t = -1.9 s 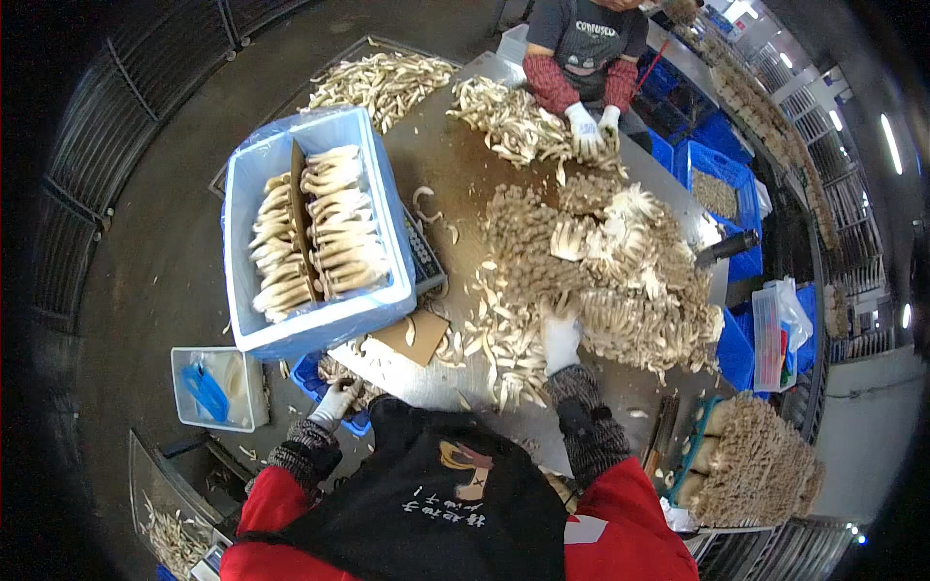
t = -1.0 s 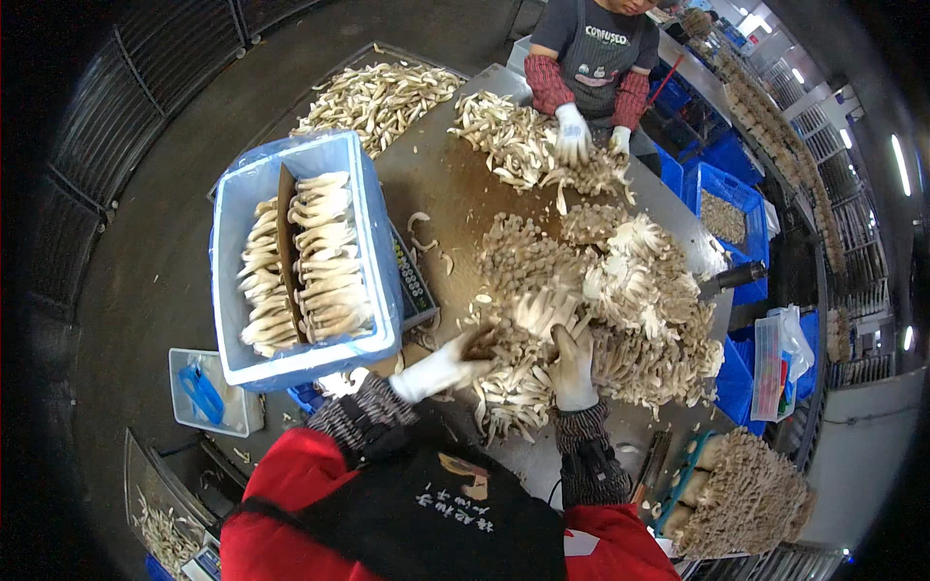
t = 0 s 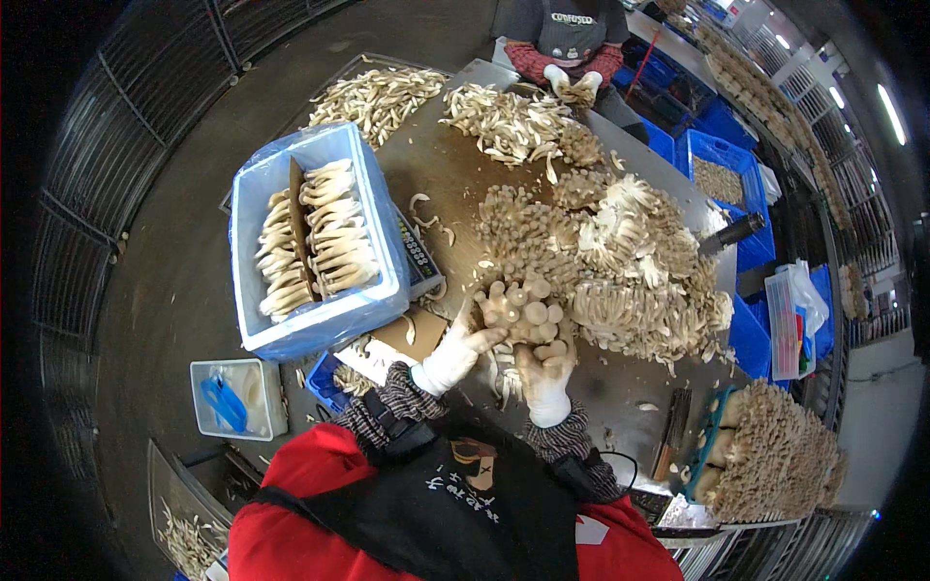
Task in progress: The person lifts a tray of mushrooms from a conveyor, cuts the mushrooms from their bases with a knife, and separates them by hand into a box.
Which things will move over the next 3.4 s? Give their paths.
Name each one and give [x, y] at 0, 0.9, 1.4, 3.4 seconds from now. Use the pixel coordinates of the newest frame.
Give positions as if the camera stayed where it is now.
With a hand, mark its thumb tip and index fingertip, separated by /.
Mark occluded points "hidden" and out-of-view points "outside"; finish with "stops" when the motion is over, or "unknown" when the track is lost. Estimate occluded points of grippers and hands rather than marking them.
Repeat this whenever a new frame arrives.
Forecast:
brown-capped mushroom cluster: [522, 308] [530, 344] [533, 345] [548, 356]
left hand: [499, 329]/[487, 279] [515, 343]/[507, 293] [488, 309]/[498, 307] [499, 318]/[487, 311]
right hand: [513, 337]/[540, 304] [512, 350]/[545, 310] [553, 338]/[545, 315] [555, 342]/[550, 327]

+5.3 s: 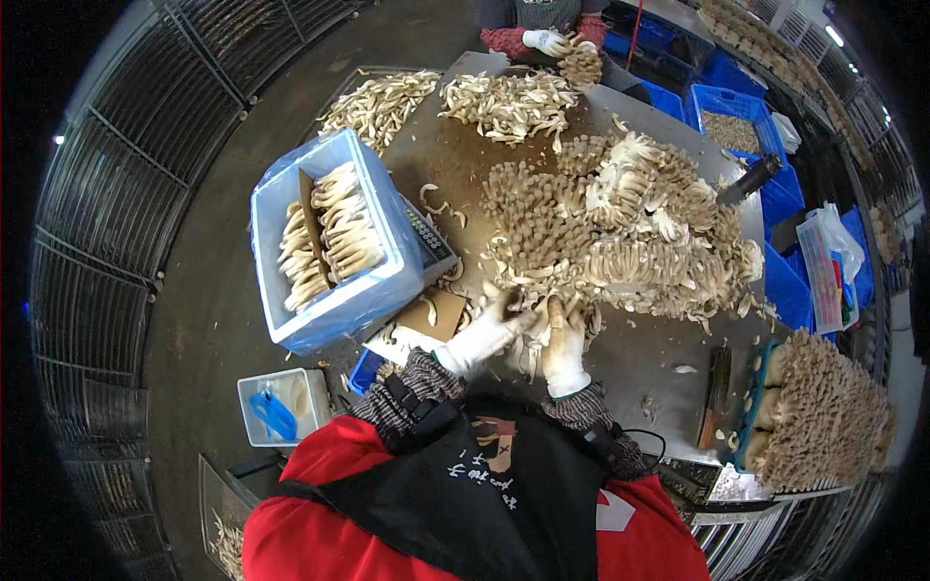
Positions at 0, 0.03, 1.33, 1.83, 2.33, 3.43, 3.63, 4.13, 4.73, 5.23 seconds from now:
brown-capped mushroom cluster: [533, 318] [529, 318] [290, 200] [305, 205] [295, 209] hidden hidden hidden hidden hidden
large mushroom cluster with broad caps: hidden hidden hidden hidden hidden hidden hidden [647, 281] [599, 301] [612, 297]
left hand: [534, 303]/[514, 277] [540, 312]/[525, 281] [282, 193]/[284, 186] [292, 202]/[296, 187] [286, 200]/[290, 194] [286, 213]/[287, 200] [291, 209]/[290, 194] [358, 196]/[357, 168] [565, 326]/[567, 280] [586, 332]/[615, 294]
right hand: [555, 297]/[553, 290] [553, 297]/[550, 290] [549, 336]/[545, 328] [544, 339]/[536, 340] [546, 359]/[544, 344] [541, 350]/[542, 346] [539, 343]/[539, 343] [639, 293]/[660, 279] [583, 347]/[616, 333] [607, 322]/[631, 308]

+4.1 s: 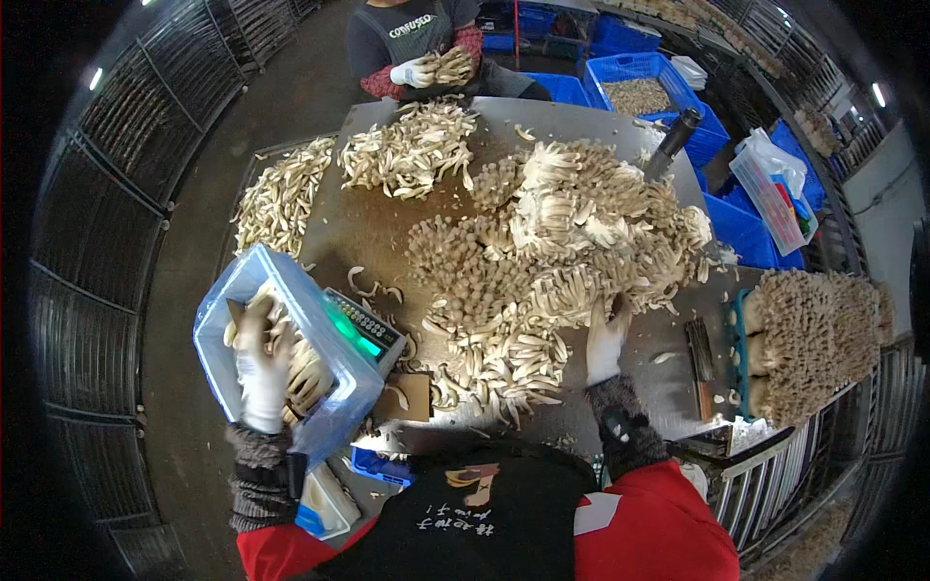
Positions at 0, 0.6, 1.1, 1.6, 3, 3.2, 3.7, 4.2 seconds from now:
large mushroom cluster with broad caps: [599, 296] [557, 331] [568, 325] [562, 320] [497, 345] [544, 343] [510, 333] [469, 348]
left hand: [286, 325]/[274, 298] [531, 369]/[519, 322] [554, 367]/[570, 324] [546, 349]/[546, 318] [484, 352]/[465, 327] [452, 345]/[442, 329] [476, 350]/[446, 294] [480, 382]/[437, 332]
right hand: [594, 310]/[611, 289] [556, 377]/[584, 353] [571, 349]/[591, 327] [570, 343]/[584, 321] [512, 361]/[517, 334] [550, 340]/[572, 315] [534, 339]/[534, 307] [507, 374]/[526, 334]

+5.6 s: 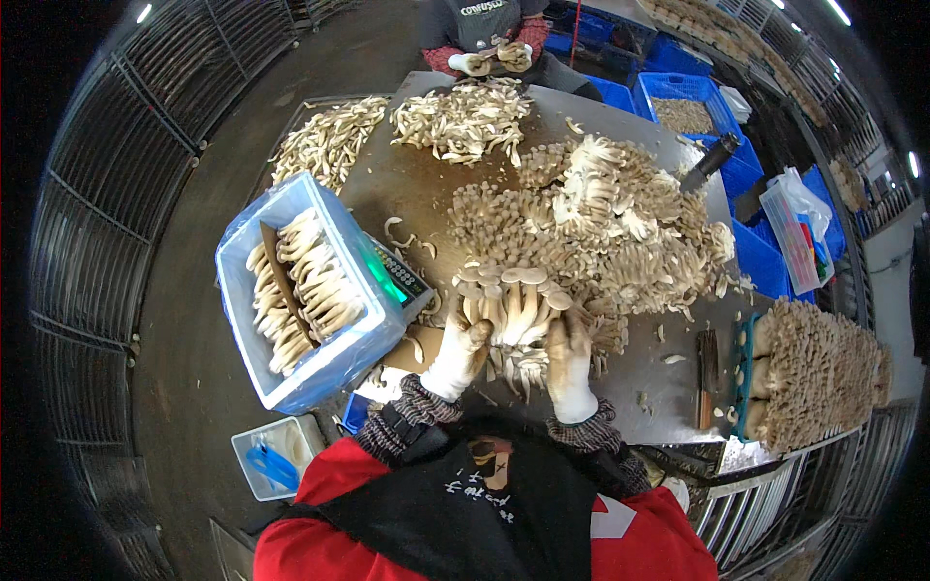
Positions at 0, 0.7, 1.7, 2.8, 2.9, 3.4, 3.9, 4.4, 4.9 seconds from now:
large mushroom cluster with broad caps: [511, 302] [510, 301] [518, 302] [498, 291] [486, 284] [486, 294] [481, 294] [489, 306] [503, 335]
small mushroom clump: hidden hidden hidden [524, 345] [533, 334] [550, 321] [555, 327] stops
left hand: [484, 324]/[477, 268] [480, 303]/[488, 278] [514, 317]/[497, 266] [513, 308]/[482, 268] [492, 297]/[474, 262] [506, 323]/[492, 276] [487, 316]/[492, 285] [494, 326]/[493, 288] [513, 345]/[496, 300]
right hand: [554, 316]/[556, 293] [531, 312]/[536, 293] [528, 334]/[536, 309] [494, 340]/[506, 316] [504, 340]/[515, 326] [521, 327]/[538, 298] [564, 315]/[559, 307] [552, 321]/[550, 304] [521, 345]/[541, 301]

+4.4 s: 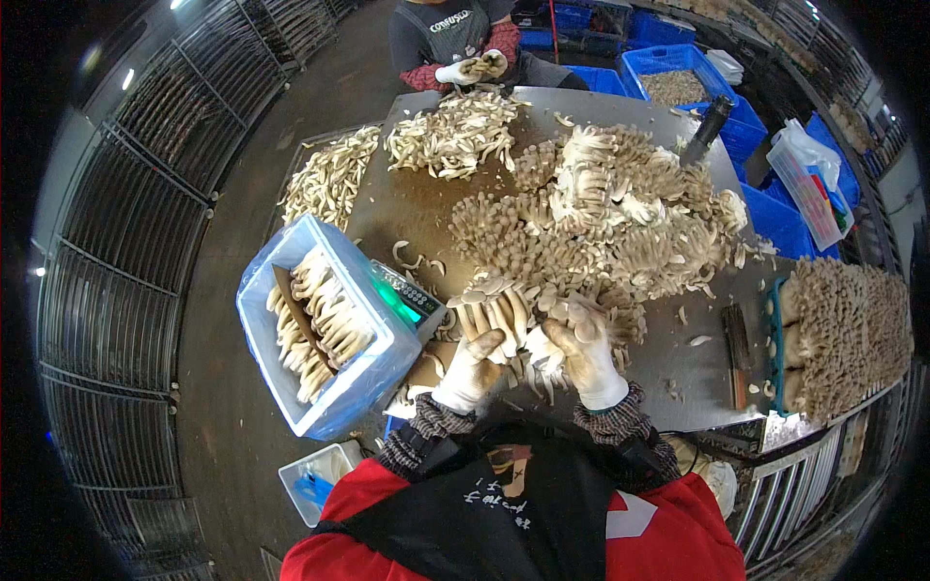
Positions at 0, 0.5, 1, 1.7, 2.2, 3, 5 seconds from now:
large mushroom cluster with broad caps: [493, 314] [509, 341] [494, 323] [503, 330] [499, 325] [493, 333] [376, 348]
small mushroom clump: [558, 328] [564, 328] [555, 327] [572, 317] [576, 320] [567, 330] hidden
left hand: [499, 333]/[495, 296] [523, 349]/[501, 306] [514, 354]/[496, 308] [516, 348]/[508, 309] [493, 335]/[502, 321] [506, 350]/[495, 310] [385, 363]/[369, 326]
right hand: [555, 321]/[551, 304] [526, 348]/[541, 302] [532, 343]/[540, 313] [541, 329]/[538, 323] [587, 299]/[583, 308] [551, 323]/[544, 312] [577, 331]/[569, 328]

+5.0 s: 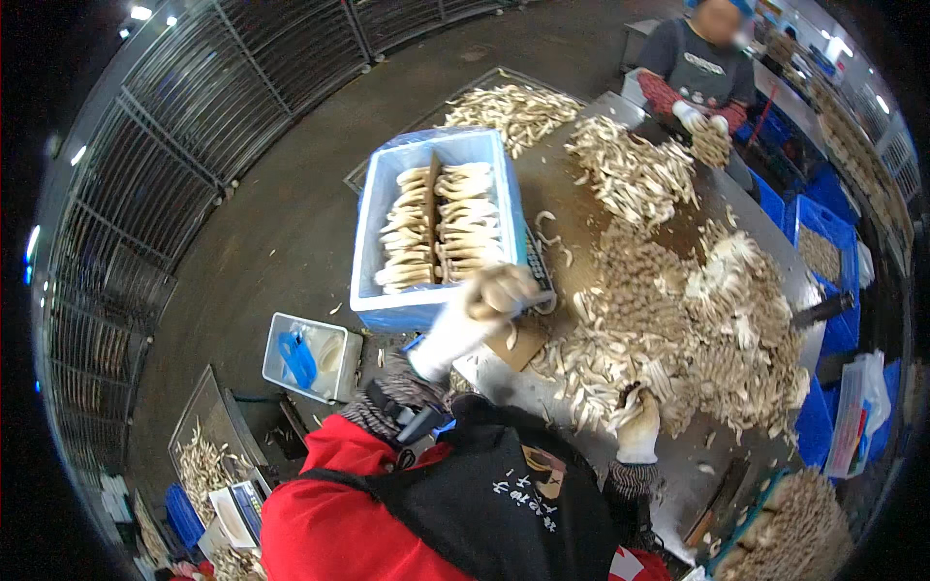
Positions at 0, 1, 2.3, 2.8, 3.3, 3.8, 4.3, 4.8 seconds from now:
large mushroom cluster with broad caps: [498, 290] [416, 236] [416, 222] stops
brown-capped mushroom cluster: hidden hidden [638, 369] [648, 369] [653, 385] [656, 381] [662, 373] [642, 372]
left hand: [502, 310]/[511, 268] [401, 250]/[406, 228] [621, 382]/[630, 340] [628, 375]/[632, 347] [618, 359]/[623, 340] [614, 378]/[617, 371] [609, 330]/[602, 325] [618, 341]/[610, 329]
right hand: [640, 391]/[635, 384] [627, 382]/[617, 381] [647, 401]/[653, 359] [646, 377]/[664, 353] [660, 392]/[667, 366] [650, 402]/[655, 361] [675, 377]/[666, 357] [647, 370]/[647, 354]

